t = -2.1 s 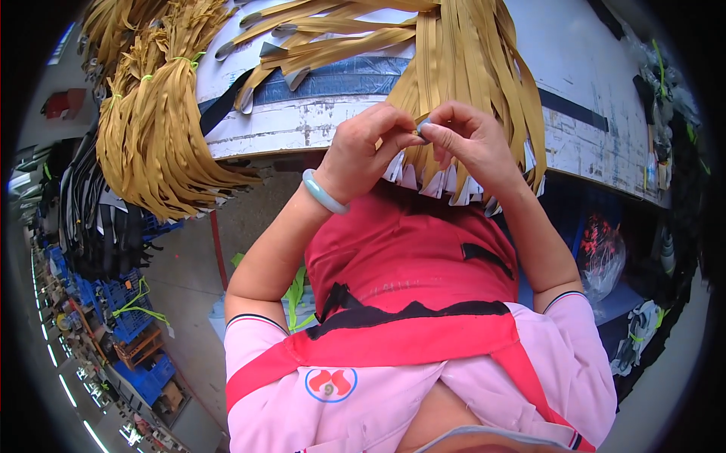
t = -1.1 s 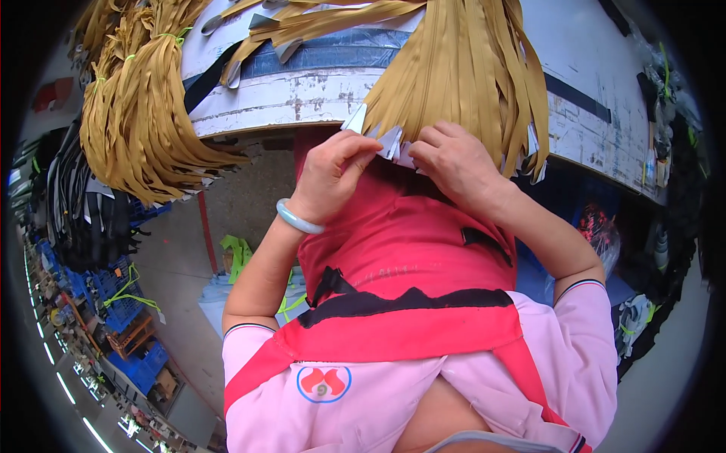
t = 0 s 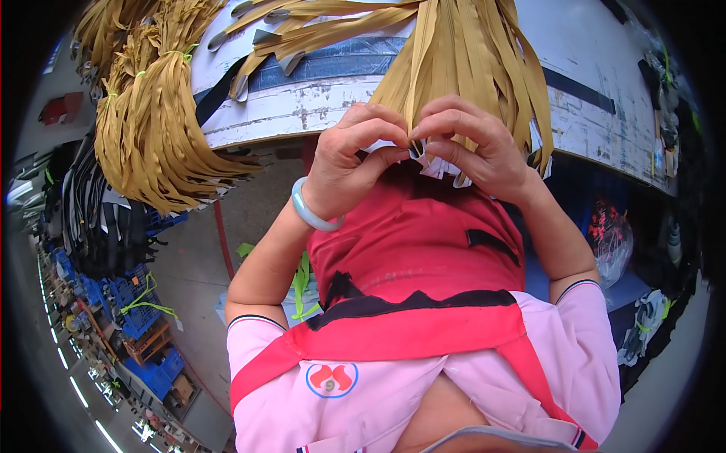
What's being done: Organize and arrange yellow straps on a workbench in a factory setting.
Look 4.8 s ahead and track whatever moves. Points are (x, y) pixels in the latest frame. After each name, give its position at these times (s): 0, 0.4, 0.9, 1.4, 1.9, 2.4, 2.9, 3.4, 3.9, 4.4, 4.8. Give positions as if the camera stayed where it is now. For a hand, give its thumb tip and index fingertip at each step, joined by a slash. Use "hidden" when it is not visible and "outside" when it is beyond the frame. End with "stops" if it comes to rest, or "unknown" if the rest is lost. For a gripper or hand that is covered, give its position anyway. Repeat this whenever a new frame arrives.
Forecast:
yellow strap with gray tip: (417, 68) (416, 60) (422, 54) (412, 56) (378, 47) hidden hidden hidden hidden hidden hidden
yellow strap with gray tip: hidden hidden hidden hidden hidden (393, 75) (402, 59) (409, 44) (414, 42) (410, 50) (324, 40)
left hand: (398, 154)/(403, 145) (410, 132)/(407, 119) (421, 133)/(416, 120) (387, 96)/(387, 81) (310, 74)/(309, 79) (334, 128)/(339, 121) (391, 135)/(389, 128) (390, 108)/(381, 107) (385, 98)/(378, 98) (396, 109)/(392, 105) (214, 78)/(214, 71)
right hand: (430, 150)/(422, 138) (428, 141)/(425, 126) (432, 133)/(441, 125) (425, 103)/(424, 95) (460, 83)/(461, 99) (378, 158)/(369, 141) (400, 123)/(400, 121) (398, 119)/(414, 112) (391, 85)/(395, 80) (416, 84)/(416, 92) (464, 77)/(469, 90)

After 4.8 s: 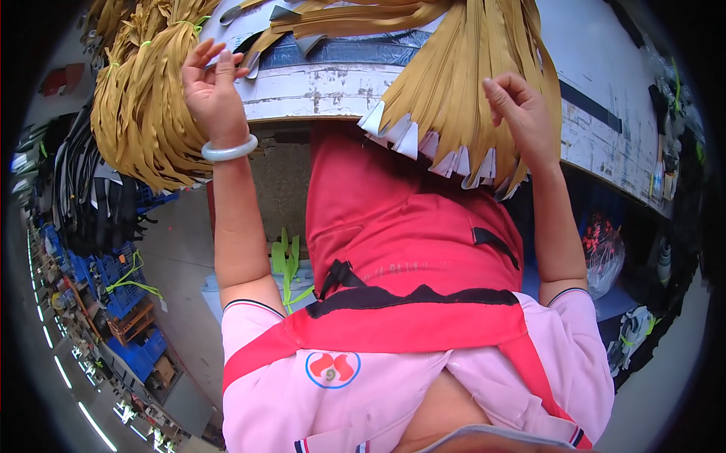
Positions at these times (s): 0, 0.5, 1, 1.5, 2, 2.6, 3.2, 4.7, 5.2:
yellow strap with gray tip: hidden hidden hidden hidden (461, 76) (452, 60) (446, 45) hidden hidden
left hand: (231, 47)/(231, 40) (388, 143)/(396, 134) (402, 145)/(418, 139) (405, 121)/(410, 117) (414, 156)/(417, 152) (419, 124)/(418, 116) (426, 117)/(424, 101) (258, 61)/(257, 53) (392, 131)/(400, 118)
right hand: (489, 80)/(491, 93) (415, 151)/(421, 153) (445, 144)/(446, 141) (453, 131)/(452, 131) (448, 131)/(448, 130) (433, 132)/(427, 116) (438, 110)/(439, 107) (437, 128)/(437, 122) (414, 125)/(417, 121)

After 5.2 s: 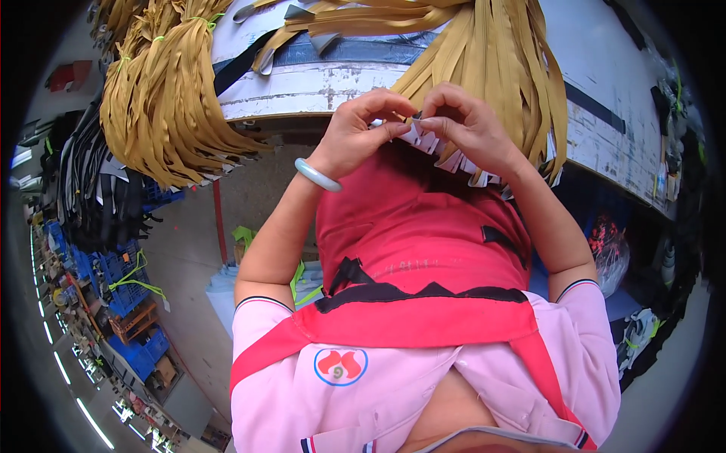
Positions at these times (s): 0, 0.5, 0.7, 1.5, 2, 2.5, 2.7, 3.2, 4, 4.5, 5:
yellow strap with gray tip: (433, 62) (450, 49) (455, 44) (450, 50) (452, 66) (447, 62) (444, 40) hidden hidden hidden hidden
yellow strap with gray tip: hidden hidden hidden hidden hidden hidden hidden (413, 60) (457, 33) (458, 39) (449, 46)
left hand: (403, 128)/(410, 116) (421, 111)/(420, 103) (426, 101)/(424, 94) (421, 99)/(419, 92) (426, 126)/(418, 121) (437, 121)/(421, 115) (393, 68)/(387, 60) (357, 118)/(379, 108) (427, 99)/(430, 95) (431, 97)/(434, 86) (424, 87)/(425, 70)
right hand: (425, 123)/(427, 119) (436, 109)/(432, 101) (439, 114)/(438, 106) (455, 76)/(445, 90) (440, 114)/(451, 126) (448, 108)/(456, 119) (469, 97)/(471, 113) (427, 145)/(436, 153) (443, 84)/(440, 86) (447, 92)/(451, 88) (446, 86)/(450, 81)

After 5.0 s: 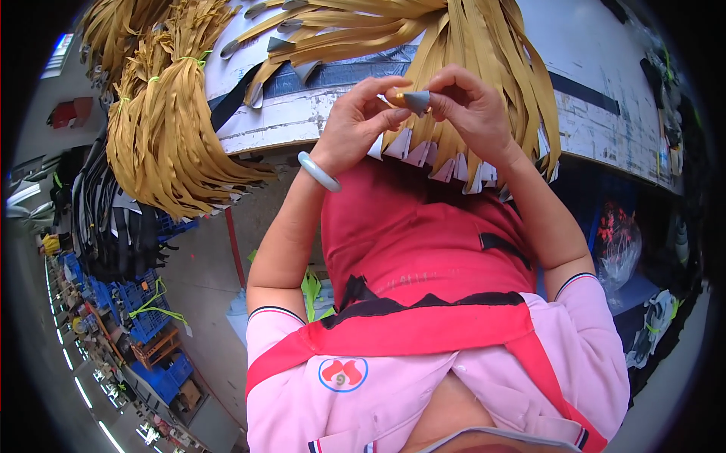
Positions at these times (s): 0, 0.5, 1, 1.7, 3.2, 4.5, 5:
yellow strap with gray tip: hidden hidden (404, 89) (416, 75) (419, 70) hidden hidden
yellow strap with gray tip: hidden hidden hidden hidden hidden (419, 80) (432, 68)
left hand: (404, 104)/(404, 87) (410, 118)/(410, 118) (377, 159)/(382, 149) (393, 139)/(398, 134) (406, 123)/(403, 113) (398, 157)/(400, 150) (404, 129)/(406, 122)
right hand: (426, 100)/(429, 94) (432, 102)/(437, 116) (423, 135)/(428, 142) (410, 139)/(407, 129) (425, 101)/(423, 105) (417, 136)/(415, 135) (418, 138)/(417, 128)

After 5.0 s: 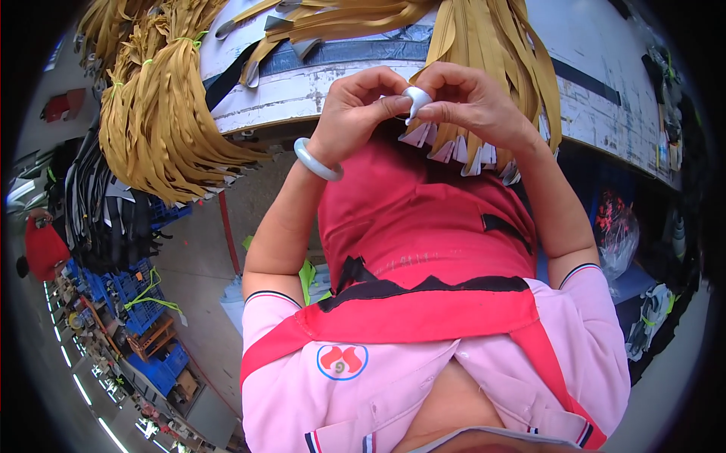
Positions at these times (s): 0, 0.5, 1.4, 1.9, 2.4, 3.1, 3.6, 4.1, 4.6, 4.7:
yellow strap with gray tip: hidden hidden (433, 73) (424, 72) (435, 59) (436, 46) (438, 45) (437, 54) (431, 53) (442, 48)
left hand: (406, 103)/(408, 96) (413, 86)/(410, 65) (380, 135)/(374, 113) (399, 144)/(394, 116) (406, 145)/(406, 127) (417, 105)/(415, 99) (412, 85)/(405, 64) (419, 107)/(409, 107) (426, 116)/(413, 110) (433, 114)/(420, 107)
right hand: (422, 112)/(420, 102) (435, 71)/(436, 69) (429, 120)/(436, 125) (411, 146)/(407, 136) (415, 135)/(418, 127) (432, 107)/(433, 105) (430, 77)/(428, 76) (431, 93)/(426, 97) (439, 94)/(435, 95) (442, 99)/(444, 94)

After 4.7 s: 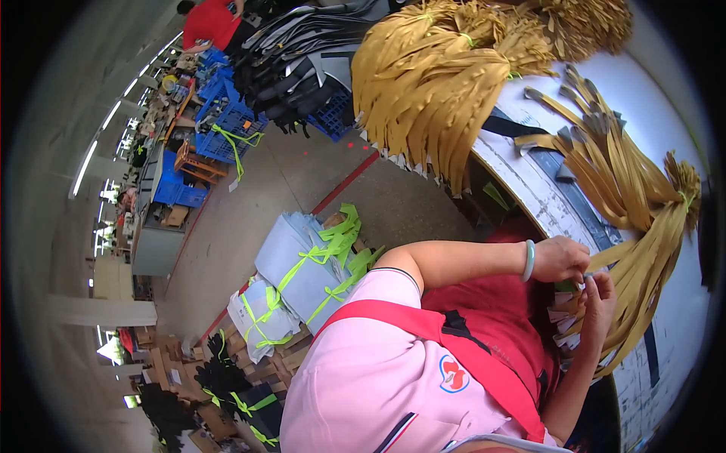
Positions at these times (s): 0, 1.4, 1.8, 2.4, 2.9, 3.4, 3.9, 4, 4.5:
bundle of yellow straps: (652, 260) (652, 260) (652, 260) (639, 269) (631, 273) (653, 280) stops
yellow strap with gray tip: (615, 253) (606, 204) hidden hidden hidden hidden hidden hidden hidden
yellow strap with gray tip: hidden hidden hidden hidden hidden (614, 256) (637, 251) stops
left hand: (577, 283)/(575, 272) (557, 180)/(556, 181) (559, 247)/(564, 245) (563, 292)/(573, 285) (568, 296)/(575, 285) (562, 290)/(568, 282) (597, 284)/(604, 278) (596, 284)/(603, 278) (599, 274)/(599, 267)
right hand: (587, 279)/(590, 278) (609, 284)/(606, 286) (646, 278)/(652, 274) unknown

